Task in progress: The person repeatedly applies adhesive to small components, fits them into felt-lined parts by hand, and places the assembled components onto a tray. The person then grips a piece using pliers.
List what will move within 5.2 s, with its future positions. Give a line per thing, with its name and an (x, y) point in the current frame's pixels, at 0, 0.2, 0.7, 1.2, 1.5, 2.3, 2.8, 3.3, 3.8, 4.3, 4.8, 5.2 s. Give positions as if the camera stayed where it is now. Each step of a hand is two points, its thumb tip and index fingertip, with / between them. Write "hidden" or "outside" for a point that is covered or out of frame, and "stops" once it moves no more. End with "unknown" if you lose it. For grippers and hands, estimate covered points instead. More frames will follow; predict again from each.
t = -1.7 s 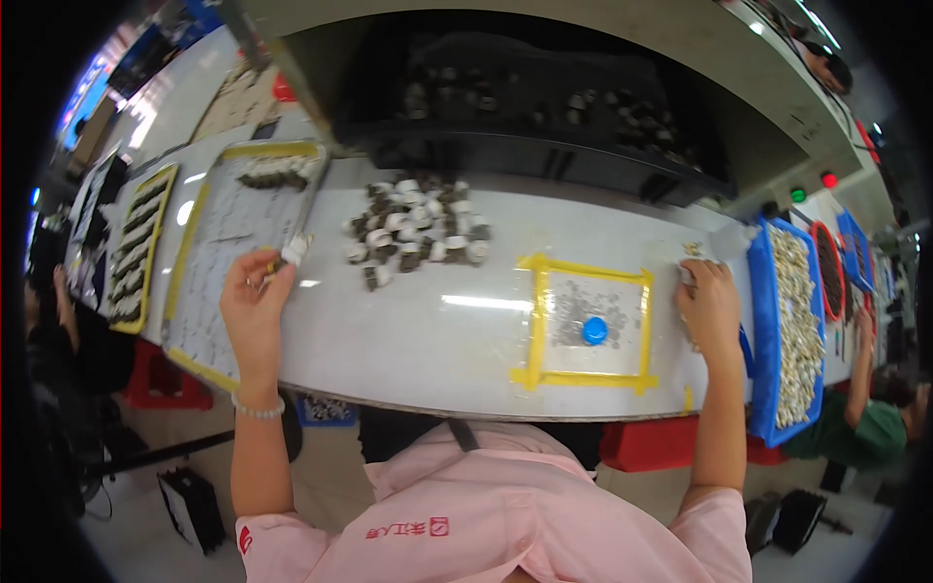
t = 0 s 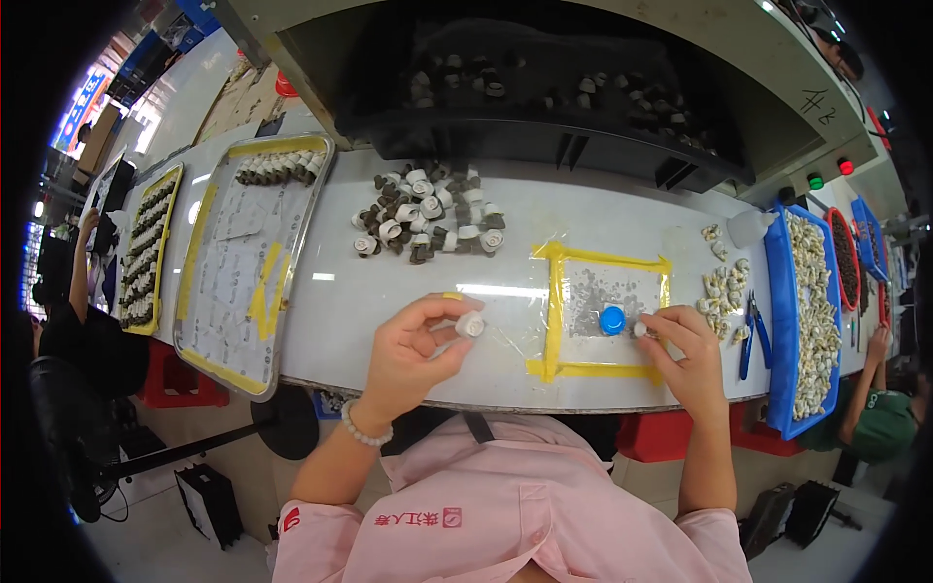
white and brown figurine lower body: (469, 325) (503, 340) (524, 350) (537, 363) (551, 365) (553, 372) (557, 365) (554, 369) (385, 294) (214, 194) (237, 181) (238, 176)
white and gold figurine upper body: (641, 329) (628, 324) (618, 319) (618, 318) (593, 348) (566, 368) (576, 363) (570, 366) (407, 280) (222, 183) hidden hidden
white and gold figurine upper body: hidden hidden hidden hidden hidden hidden hidden hidden (695, 319) (681, 319) (677, 317) (675, 325)
left hand: (463, 341)/(465, 304) (498, 361)/(500, 322) (519, 368)/(520, 336) (534, 385)/(538, 351) (546, 385)/(549, 346) (545, 389)/(550, 364) (536, 359)/(558, 351) (532, 359)/(557, 354) (388, 314)/(377, 282) (226, 194)/(215, 185) (239, 194)/(236, 173) (414, 281)/(395, 250)
right hand: (648, 345)/(649, 320) (633, 337)/(632, 314) (626, 331)/(620, 312) (621, 333)/(621, 312) (598, 361)/(595, 332) (570, 384)/(563, 358) (580, 387)/(572, 347) (572, 389)/(566, 355) (690, 328)/(692, 307) (687, 329)/(685, 313) (673, 336)/(675, 313) (673, 340)/(679, 314)

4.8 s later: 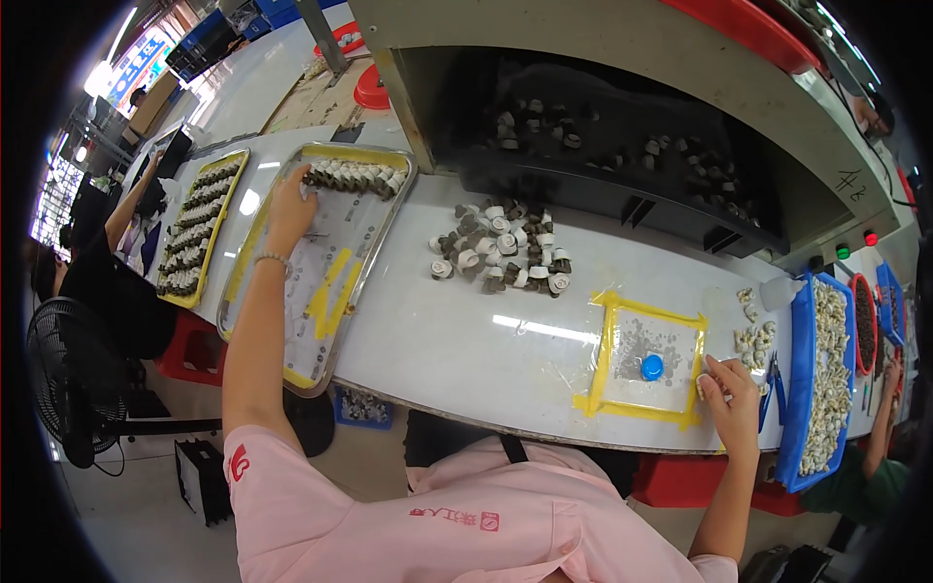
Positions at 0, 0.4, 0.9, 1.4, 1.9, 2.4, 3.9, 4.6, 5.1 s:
white and brown figurine lower body: hidden hidden (516, 319) (556, 374) (555, 374) (575, 393) (595, 399) (301, 203) (295, 176)
white and gold figurine upper body: (707, 370) (704, 377) (700, 381) (688, 377) (656, 368) (656, 364) (610, 399) (312, 193) hidden
white and gold figurine upper body: hidden hidden hidden hidden hidden hidden hidden (746, 384) (720, 380)
left hand: (307, 192)/(307, 171) (483, 309)/(470, 277) (507, 336)/(506, 309) (542, 389)/(542, 358) (534, 376)/(548, 358) (558, 390)/(571, 376) (583, 395)/(589, 386) (301, 212)/(295, 204) (298, 173)/(295, 170)
right hand: (701, 387)/(706, 367) (701, 391)/(709, 368) (699, 390)/(705, 376) (690, 389)/(695, 370) (660, 379)/(661, 363) (659, 377)/(660, 359) (611, 418)/(611, 391) (731, 378)/(739, 364) (720, 392)/(724, 375)

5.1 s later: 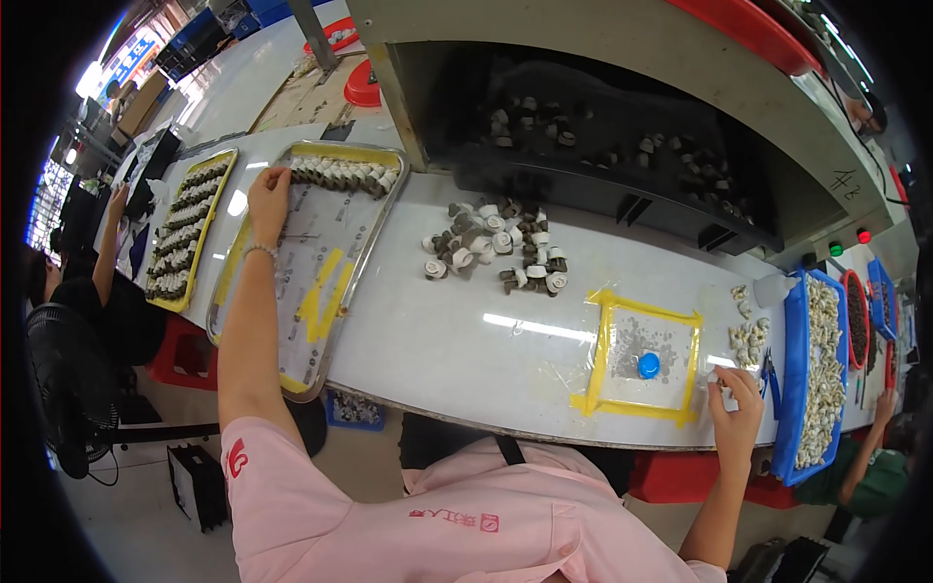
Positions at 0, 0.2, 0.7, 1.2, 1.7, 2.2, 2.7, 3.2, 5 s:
white and brown figurine lower body: (434, 270) (434, 270) (462, 255) (540, 368) (562, 379) (565, 381) (567, 387) (595, 391) (596, 388)
white and gold figurine upper body: (716, 377) (709, 370) (689, 369) (665, 373) (658, 373) (659, 372) (654, 367) (655, 363) (618, 389)
left hand: (289, 172)/(286, 169) (307, 173)/(297, 163) (456, 269)/(454, 247) (529, 372)/(544, 353) (548, 376)/(569, 373) (550, 383)/(569, 372) (552, 390)/(565, 371) (579, 397)/(587, 376) (580, 383)/(598, 379)
right hand: (716, 390)/(720, 373) (710, 383)/(715, 363) (688, 380)/(695, 360) (669, 387)/(672, 365) (661, 385)/(663, 365) (664, 383)/(663, 366) (657, 376)/(656, 365) (658, 376)/(658, 359) (605, 405)/(612, 369)

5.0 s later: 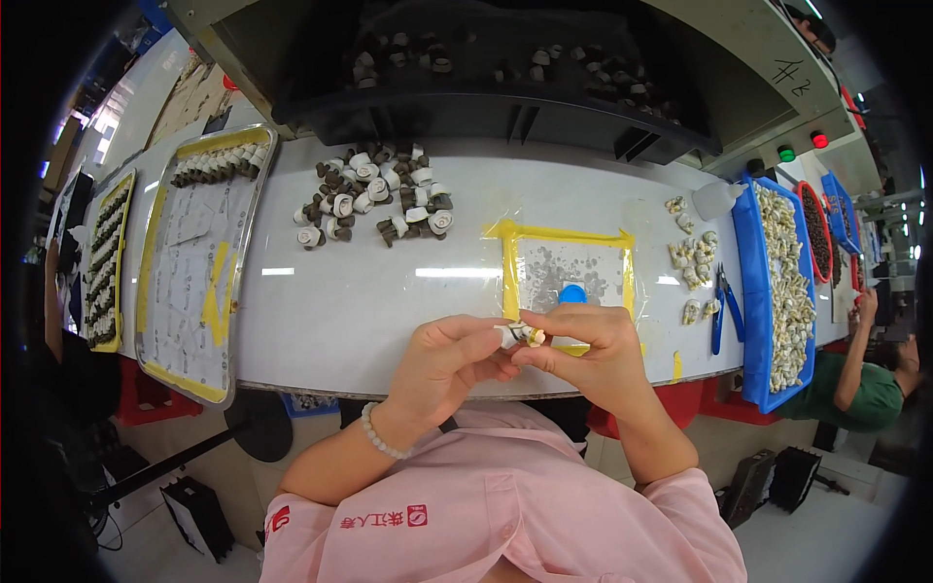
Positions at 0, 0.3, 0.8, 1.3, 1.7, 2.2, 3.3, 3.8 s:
white and brown figurine lower body: (504, 337) (508, 338) (330, 283) (236, 206) stops
white and gold figurine upper body: (528, 335) (532, 338) (350, 264) (248, 194) stops
white and brown figurine lower body: hidden hidden hidden hidden hidden (398, 257) (510, 348) (509, 352)
white and gold figurine upper body: (691, 312) (691, 312) (710, 316) (666, 294) (652, 298) (585, 304) (545, 335) (522, 346)
left hand: (487, 334)/(510, 325) (488, 336)/(508, 326) (333, 302)/(322, 270) (248, 208)/(236, 197) (304, 233)/(287, 200) (401, 278)/(400, 250) (507, 368)/(507, 330) (496, 371)/(502, 344)
right hand: (522, 354)/(520, 312) (524, 360)/(521, 318) (683, 315)/(701, 298) (667, 303)/(672, 286) (655, 311)/(659, 290) (594, 317)/(591, 291) (554, 351)/(543, 320) (529, 365)/(516, 335)

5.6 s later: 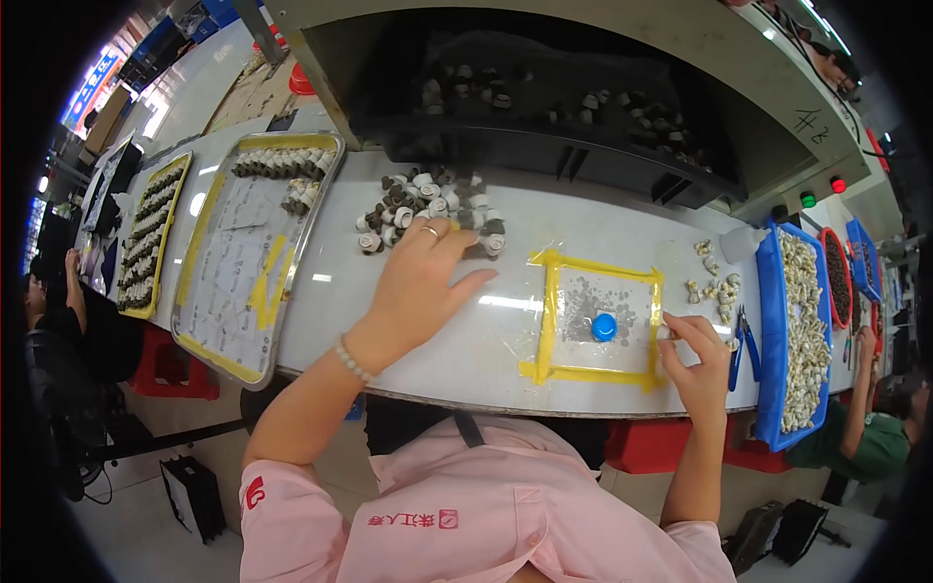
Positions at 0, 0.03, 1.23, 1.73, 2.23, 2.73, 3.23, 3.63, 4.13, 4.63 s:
white and brown figurine lower body: hidden hidden (539, 354) (542, 368) (537, 368) (294, 250) (277, 201) hidden hidden hidden
white and gold figurine upper body: (666, 332) (663, 333) (606, 326) (561, 366) (557, 366) (310, 234) (286, 191) hidden hidden hidden
white and brown figurine lower body: hidden hidden (481, 257) (481, 257) (481, 257) (481, 257) (481, 257) (481, 257) (510, 310) (526, 347)
white and gold figurine upper body: (728, 343) (728, 343) (728, 343) (728, 343) (728, 343) (732, 343) (675, 335) (674, 336) (653, 334) (609, 326)
left hand: (480, 273)/(469, 242) (484, 271)/(474, 240) (538, 374)/(539, 340) (534, 387)/(540, 355) (538, 385)/(543, 356) (303, 265)/(290, 242) (276, 211)/(274, 191) (432, 281)/(437, 240) (495, 327)/(514, 299) (514, 366)/(528, 338)
right hand: (670, 348)/(673, 323) (666, 348)/(668, 325) (613, 339)/(610, 318) (569, 382)/(561, 352) (565, 380)/(558, 354) (729, 346)/(738, 337) (682, 342)/(679, 328) (674, 350)/(681, 328) (655, 347)/(656, 326) (615, 339)/(612, 323)

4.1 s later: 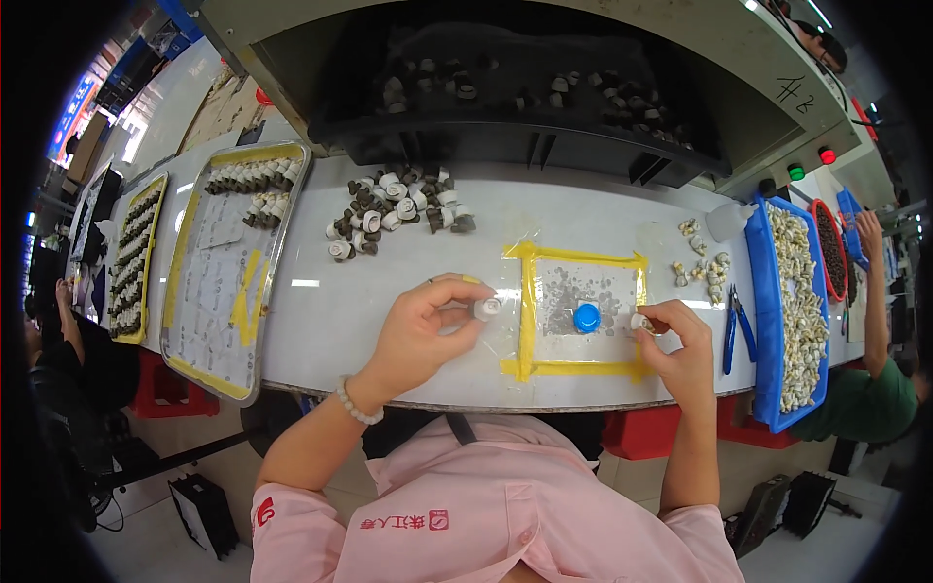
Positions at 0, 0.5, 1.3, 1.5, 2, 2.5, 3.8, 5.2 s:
white and brown figurine lower body: (487, 308) (505, 345) (538, 353) (539, 355) (537, 360) (267, 248) hidden hidden
white and gold figurine upper body: (640, 322) (592, 317) (569, 343) (559, 350) (551, 356) (276, 235) hidden hidden
white and brown figurine lower body: hidden hidden hidden hidden hidden hidden (371, 224) (495, 341)
white and gold figurine upper body: hidden hidden hidden hidden hidden (688, 276) (660, 302) (615, 317)
left hand: (473, 326)/(491, 296) (495, 365)/(508, 335) (517, 355)/(534, 335) (518, 357)/(536, 339) (521, 361)/(538, 347) (261, 259)/(257, 244) (371, 236)/(362, 217) (492, 355)/(497, 328)
right hand: (644, 334)/(643, 313) (601, 329)/(596, 313) (579, 357)/(570, 329) (568, 365)/(558, 336) (558, 374)/(549, 344) (686, 292)/(690, 268) (660, 317)/(665, 291) (621, 327)/(621, 304)

